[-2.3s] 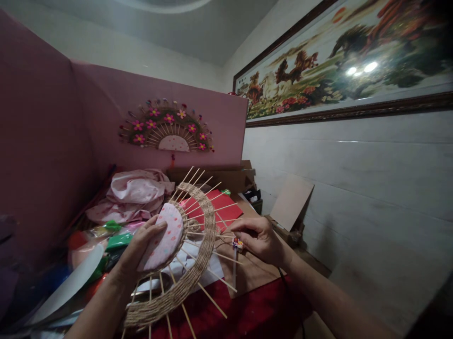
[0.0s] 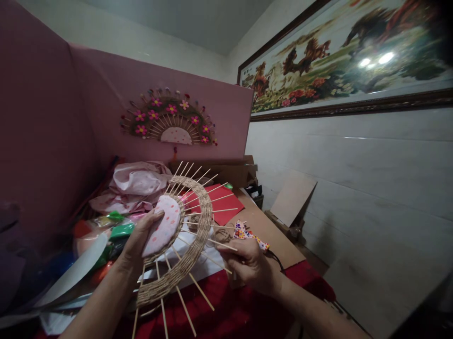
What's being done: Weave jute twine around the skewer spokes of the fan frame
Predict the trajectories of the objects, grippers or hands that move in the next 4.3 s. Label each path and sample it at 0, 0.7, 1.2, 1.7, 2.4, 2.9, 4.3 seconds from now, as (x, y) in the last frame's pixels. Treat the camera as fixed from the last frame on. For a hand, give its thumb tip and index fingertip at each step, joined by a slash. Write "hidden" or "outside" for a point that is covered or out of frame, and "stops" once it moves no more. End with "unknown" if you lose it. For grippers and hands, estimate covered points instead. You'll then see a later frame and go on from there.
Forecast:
woven fan frame with skewer spokes: (178, 237) (177, 232) (179, 232) (178, 230) (175, 227) (173, 221) (176, 221)
jute twine: (217, 245) (219, 247) (211, 254) (205, 252) (205, 254) (206, 269) (192, 263)
left hand: (166, 214)/(170, 209) (165, 212)/(163, 207) (165, 212)/(166, 210) (164, 213)/(167, 211) (160, 212)/(165, 209) (157, 210)/(156, 207) (160, 214)/(164, 209)
right hand: (226, 257)/(215, 255) (231, 256)/(223, 252) (224, 275)/(209, 263) (218, 267)/(203, 257) (218, 269)/(202, 256) (219, 284)/(209, 277) (213, 282)/(190, 266)

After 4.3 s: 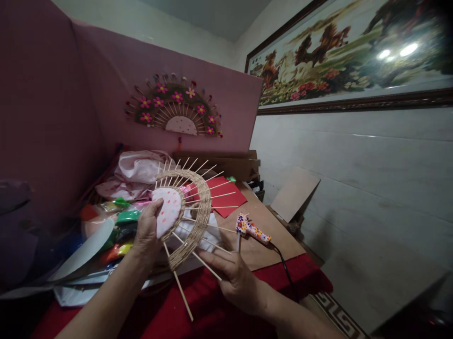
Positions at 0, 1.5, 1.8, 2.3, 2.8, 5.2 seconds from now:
woven fan frame with skewer spokes: (180, 209) (173, 194) (174, 194) (170, 193) (174, 196) (183, 189)
jute twine: (196, 250) (203, 254) (197, 255) (201, 254) (197, 252) (214, 246)
left hand: (165, 201)/(169, 198) (166, 199)/(166, 196) (168, 200)/(170, 196) (164, 200)/(165, 196) (165, 201)/(170, 196) (178, 200)/(190, 192)
right hand: (216, 268)/(194, 252) (210, 268)/(201, 256) (203, 269)/(191, 261) (207, 276)/(197, 254) (205, 272)/(193, 250) (221, 228)/(221, 217)

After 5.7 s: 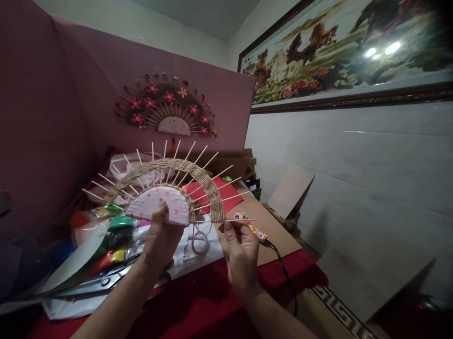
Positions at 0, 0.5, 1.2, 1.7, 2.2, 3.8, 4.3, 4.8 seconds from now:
woven fan frame with skewer spokes: (167, 189) (161, 187) (174, 191) (173, 191) (175, 192) (176, 192) (156, 204) (196, 231)
jute twine: (200, 240) (200, 239) (198, 242) (199, 244) (200, 250) (206, 248) hidden hidden
left hand: (166, 202)/(171, 195) (164, 202)/(167, 195) (171, 204)/(180, 199) (170, 203)/(177, 197) (173, 205)/(182, 201) (174, 204)/(190, 202) (189, 219)/(193, 219) (189, 217)/(186, 202)
right hand: (228, 223)/(225, 225) (221, 220)/(219, 215) (212, 216)/(214, 205) (215, 216)/(213, 209) (215, 214)/(218, 209) (209, 223)/(211, 219) (196, 214)/(187, 217) (204, 197)/(196, 203)

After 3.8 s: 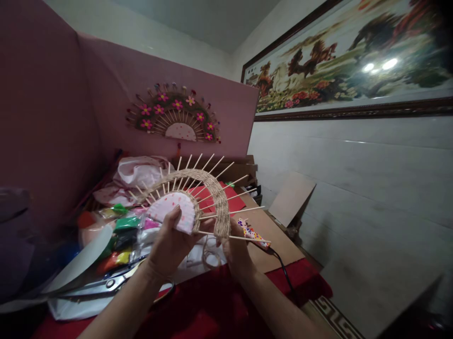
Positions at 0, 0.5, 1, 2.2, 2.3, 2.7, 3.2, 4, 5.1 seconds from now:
woven fan frame with skewer spokes: (184, 196) (164, 207) (200, 235) (206, 256) (206, 256) (207, 254) (211, 252) (212, 246) (215, 243)
jute twine: (212, 253) hidden hidden (165, 230) (164, 231) (158, 235) (167, 213) (179, 216) (167, 233)
left hand: (182, 207)/(197, 206) (195, 224)/(198, 223) (195, 221)/(192, 206) (174, 212)/(177, 210) (170, 211)/(176, 209) (167, 208)/(171, 208) (167, 208)/(166, 210) (182, 215)/(180, 216) (167, 204)/(183, 214)
right hand: (215, 228)/(216, 224) (203, 218)/(193, 221) (209, 202)/(201, 207) (213, 215)/(210, 221) (213, 215)/(210, 221) (212, 215)/(212, 220) (214, 213)/(216, 217) (218, 207)/(221, 213) (226, 202)/(224, 209)

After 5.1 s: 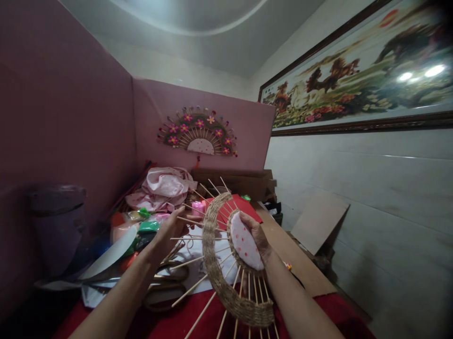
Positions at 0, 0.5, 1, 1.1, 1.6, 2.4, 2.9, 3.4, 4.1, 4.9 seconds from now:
woven fan frame with skewer spokes: (229, 254) (228, 251) (229, 251) (229, 251) (228, 249) (232, 244) (230, 244) (230, 242) (231, 241) (233, 238)
jute twine: (183, 237) (180, 237) (174, 231) (177, 228) (198, 224) (176, 239) (179, 240) (191, 233) (200, 222) (198, 227)
left hand: (186, 209)/(200, 220) (190, 221)/(194, 220) (184, 213)/(184, 214) (184, 213)/(185, 213) (198, 221)/(201, 224) (174, 200)/(197, 215) (186, 207)/(199, 224) (200, 220)/(198, 224) (200, 223)/(199, 225) (204, 225)/(206, 226)
right hand: (241, 213)/(239, 220) (241, 212)/(240, 218) (241, 212)/(242, 219) (240, 213)/(242, 218) (241, 211)/(243, 216) (246, 210)/(245, 216) (247, 210)/(243, 215) (247, 209)/(248, 215) (248, 209)/(249, 214) (252, 209)/(251, 213)

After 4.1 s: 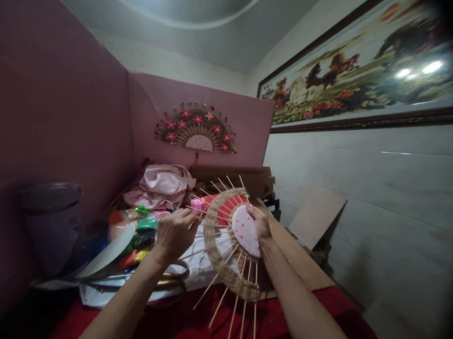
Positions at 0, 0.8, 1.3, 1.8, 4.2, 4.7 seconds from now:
woven fan frame with skewer spokes: (230, 237) (232, 234) (236, 233) (234, 231) (235, 221) (236, 218)
jute twine: (199, 219) (197, 224) (184, 242) (186, 241) (190, 246) (189, 246)
left hand: (199, 220)/(198, 222) (203, 222)/(205, 223) (185, 203)/(209, 219) (196, 208)/(205, 223) (202, 213)/(198, 228) (186, 204)/(206, 217)
right hand: (247, 206)/(248, 211) (251, 205)/(250, 209) (253, 205)/(246, 210) (257, 204)/(255, 206) (257, 204)/(250, 207) (253, 206)/(249, 208)

